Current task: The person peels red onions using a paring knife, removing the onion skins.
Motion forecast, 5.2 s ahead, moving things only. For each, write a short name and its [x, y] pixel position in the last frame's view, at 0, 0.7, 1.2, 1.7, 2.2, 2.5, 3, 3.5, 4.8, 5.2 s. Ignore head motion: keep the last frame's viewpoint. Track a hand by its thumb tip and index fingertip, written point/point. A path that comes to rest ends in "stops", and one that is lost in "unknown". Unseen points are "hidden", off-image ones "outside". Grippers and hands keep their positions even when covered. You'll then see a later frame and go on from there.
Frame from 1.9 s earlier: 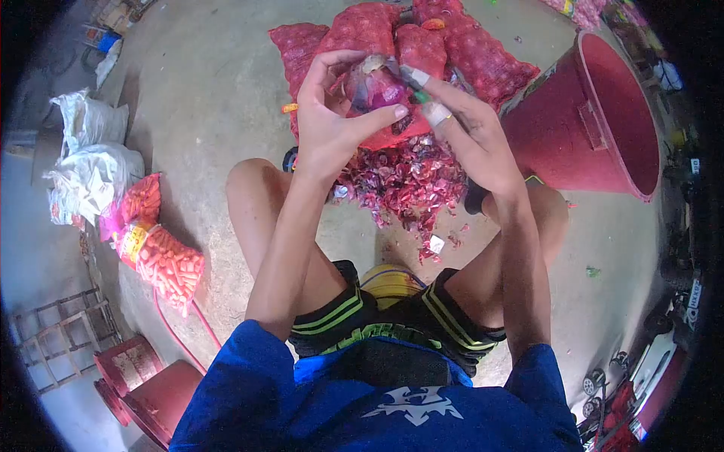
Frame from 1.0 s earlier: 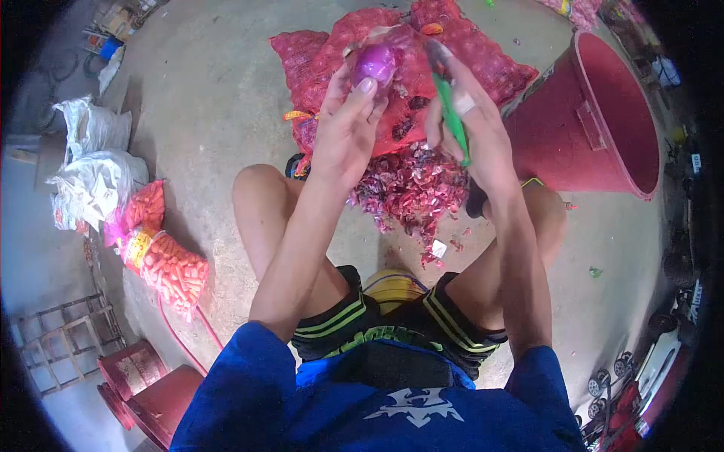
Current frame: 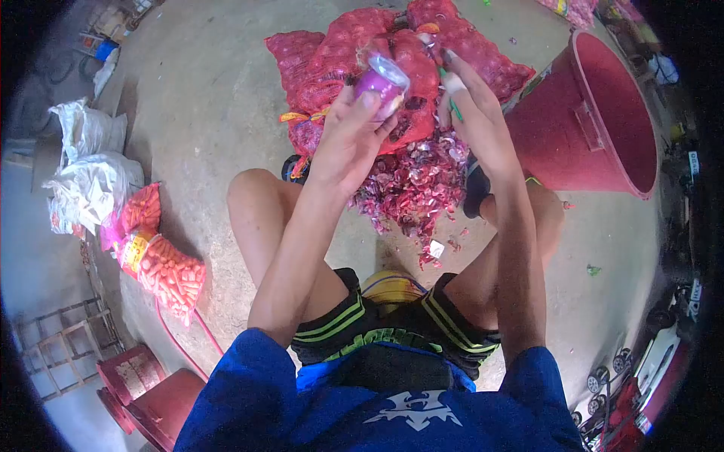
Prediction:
shiny purple-red onion: [380, 90] [380, 95] [371, 94] [372, 93] [366, 97] [381, 106] [390, 116] [371, 97] stops
green-handled paring knife: [445, 81] [409, 86] [430, 112] [419, 87] [436, 102] [427, 119] [441, 125] [435, 122] [428, 117] [429, 118]
left hand: [360, 93]/[373, 74] [356, 84]/[377, 77] [394, 110]/[357, 73] [392, 111]/[368, 76] [395, 121]/[358, 69] [404, 134]/[374, 73] [409, 150]/[389, 81] [392, 122]/[357, 67] [396, 120]/[357, 67] [388, 117]/[353, 65]
right hand: [447, 82]/[443, 59] [417, 105]/[403, 74] [441, 123]/[427, 76] [431, 100]/[419, 69] [443, 125]/[438, 86] [437, 137]/[422, 106] [446, 135]/[428, 101] [444, 138]/[434, 84] [442, 135]/[428, 84] [442, 132]/[428, 81]

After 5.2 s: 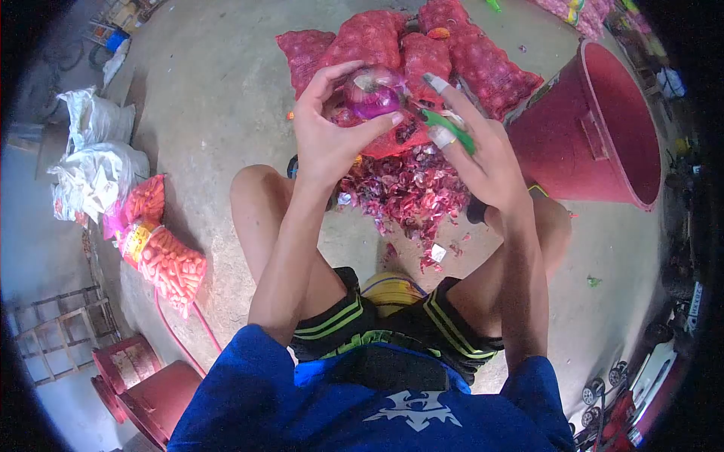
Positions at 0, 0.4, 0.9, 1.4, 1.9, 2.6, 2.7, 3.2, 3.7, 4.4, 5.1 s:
shiny purple-red onion: [374, 94] [379, 96] [393, 107] [398, 99] [383, 92] [386, 94] [384, 94] [384, 91] [395, 89] [376, 83] [402, 102]
green-handled paring knife: [436, 120] [434, 113] [439, 118] [430, 115] [421, 113] [428, 113] [427, 113] [451, 98] [439, 130] [436, 95] [457, 80]
left hand: [395, 117]/[363, 64] [398, 122]/[370, 66] [414, 139]/[390, 76] [420, 144]/[384, 67] [396, 121]/[358, 68] [401, 119]/[369, 70] [401, 120]/[368, 71] [405, 120]/[367, 69] [397, 97]/[367, 61] [334, 81]/[377, 72] [379, 101]/[396, 76]
right hand: [448, 134]/[436, 84] [439, 131]/[437, 80] [445, 137]/[429, 94] [457, 120]/[452, 107] [430, 128]/[419, 99] [434, 129]/[421, 87] [434, 128]/[421, 85] [458, 107]/[451, 72] [435, 103]/[417, 74] [444, 121]/[439, 92] [457, 95]/[449, 66]

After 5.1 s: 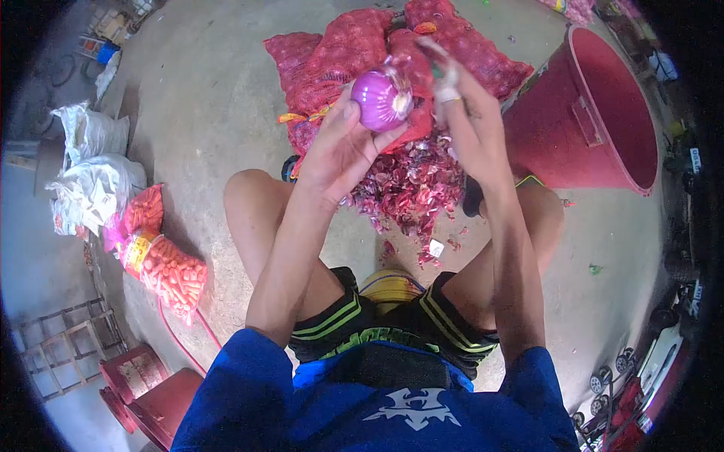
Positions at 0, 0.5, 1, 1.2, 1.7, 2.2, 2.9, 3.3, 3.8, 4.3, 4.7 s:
shiny purple-red onion: [381, 99] [354, 92] [372, 100] [383, 100] [352, 89] [347, 90] [354, 93] [366, 102] [355, 94] [365, 96] [358, 99]
green-handled paring knife: [437, 73] [427, 101] [424, 121] [435, 79] [431, 94] [407, 113] [398, 108] [415, 108] hidden hidden hidden
left hand: [356, 100]/[375, 75] [379, 116]/[340, 65] [388, 126]/[349, 61] [398, 132]/[356, 57] [382, 118]/[331, 63] [369, 115]/[331, 74] [374, 115]/[338, 72] [386, 130]/[355, 81] [379, 121]/[336, 75] [386, 124]/[337, 74] [376, 125]/[344, 78]
right hand: [438, 89]/[428, 60] [436, 120]/[427, 90] [413, 129]/[390, 80] [438, 97]/[424, 58] [432, 112]/[428, 83] [413, 130]/[402, 100] [412, 124]/[401, 80] [426, 121]/[402, 79] [427, 127]/[409, 70] [431, 110]/[405, 68] [429, 135]/[405, 75]

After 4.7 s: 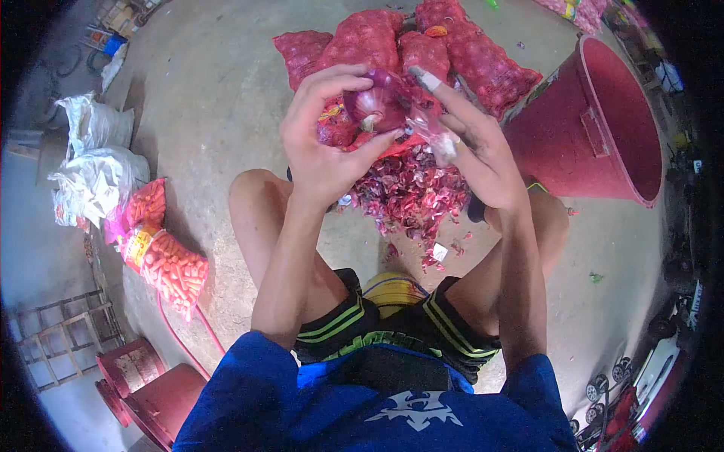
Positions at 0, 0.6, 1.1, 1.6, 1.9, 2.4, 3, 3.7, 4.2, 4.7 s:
shiny purple-red onion: [377, 102] [331, 89] [375, 91] [371, 90] [373, 93] [359, 81] [360, 79] [355, 82] [366, 86] [367, 86]
green-handled paring knife: hidden hidden [473, 83] [407, 100] [432, 80] [436, 94] [422, 115] [446, 107] [424, 118] [417, 116]
left hand: [394, 129]/[364, 80] [294, 108]/[337, 71] [334, 91]/[369, 78] [339, 90]/[365, 78] [335, 92]/[375, 75] [328, 84]/[343, 62] [375, 107]/[339, 57] [319, 76]/[346, 57] [346, 81]/[342, 61] [394, 121]/[346, 59]
right hand: [446, 142]/[423, 80] [464, 97]/[467, 59] [430, 97]/[435, 79] [418, 117]/[407, 72] [439, 101]/[425, 63] [446, 119]/[438, 93] [430, 131]/[422, 103] [457, 120]/[450, 99] [431, 137]/[421, 106] [427, 138]/[416, 104]

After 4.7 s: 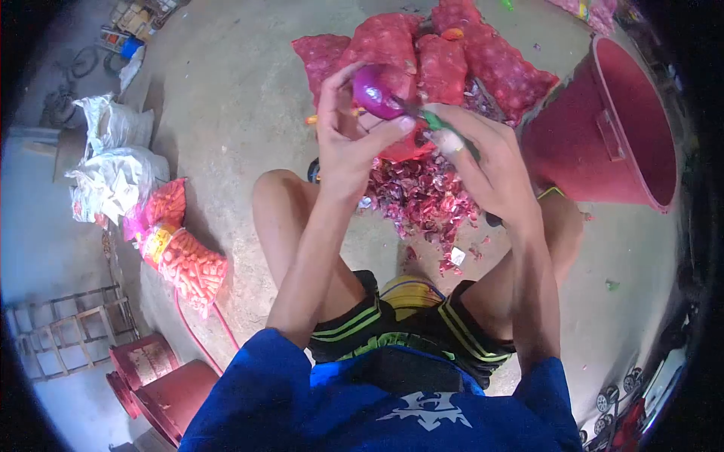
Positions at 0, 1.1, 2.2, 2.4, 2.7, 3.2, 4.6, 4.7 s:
shiny purple-red onion: [384, 90] [396, 93] [398, 96] [394, 92] [384, 97] [388, 87] [417, 113] [416, 117]
green-handled paring knife: [433, 120] [441, 122] [446, 121] [448, 119] [451, 122] [455, 121] [512, 110] [526, 107]
left hand: [411, 124]/[363, 64] [414, 114]/[382, 62] [420, 121]/[391, 71] [404, 112]/[378, 69] [353, 92]/[390, 84] [364, 93]/[367, 66] [408, 112]/[420, 98] [408, 113]/[418, 99]
right hand: [443, 141]/[432, 108] [451, 139]/[442, 108] [455, 138]/[447, 109] [455, 135]/[447, 107] [460, 136]/[451, 111] [462, 137]/[454, 112] [493, 85]/[487, 52] [504, 79]/[502, 48]

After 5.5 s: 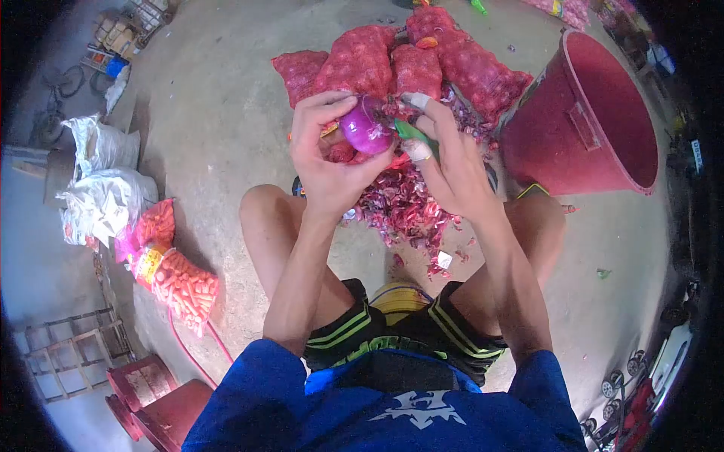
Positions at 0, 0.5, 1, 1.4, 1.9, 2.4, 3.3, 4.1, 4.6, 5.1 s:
shiny purple-red onion: [368, 124] [357, 122] [655, 109] hidden hidden hidden hidden hidden hidden hidden
green-handled paring knife: [406, 130] [455, 107] [500, 143] [532, 173] [530, 159] [524, 156] [501, 116] [448, 103] [464, 97] [444, 122]
red onion with dry skin and roots: hidden hidden hidden hidden hidden hidden [437, 98] [374, 90] [400, 105] [404, 116]
right hand: [413, 146]/[418, 93] [451, 116]/[461, 100] [476, 161]/[483, 144] [534, 178]/[540, 157] [527, 158]/[534, 151] [524, 163]/[532, 146] [490, 132]/[497, 100] [450, 122]/[444, 83] [470, 110]/[461, 77] [454, 143]/[436, 96]

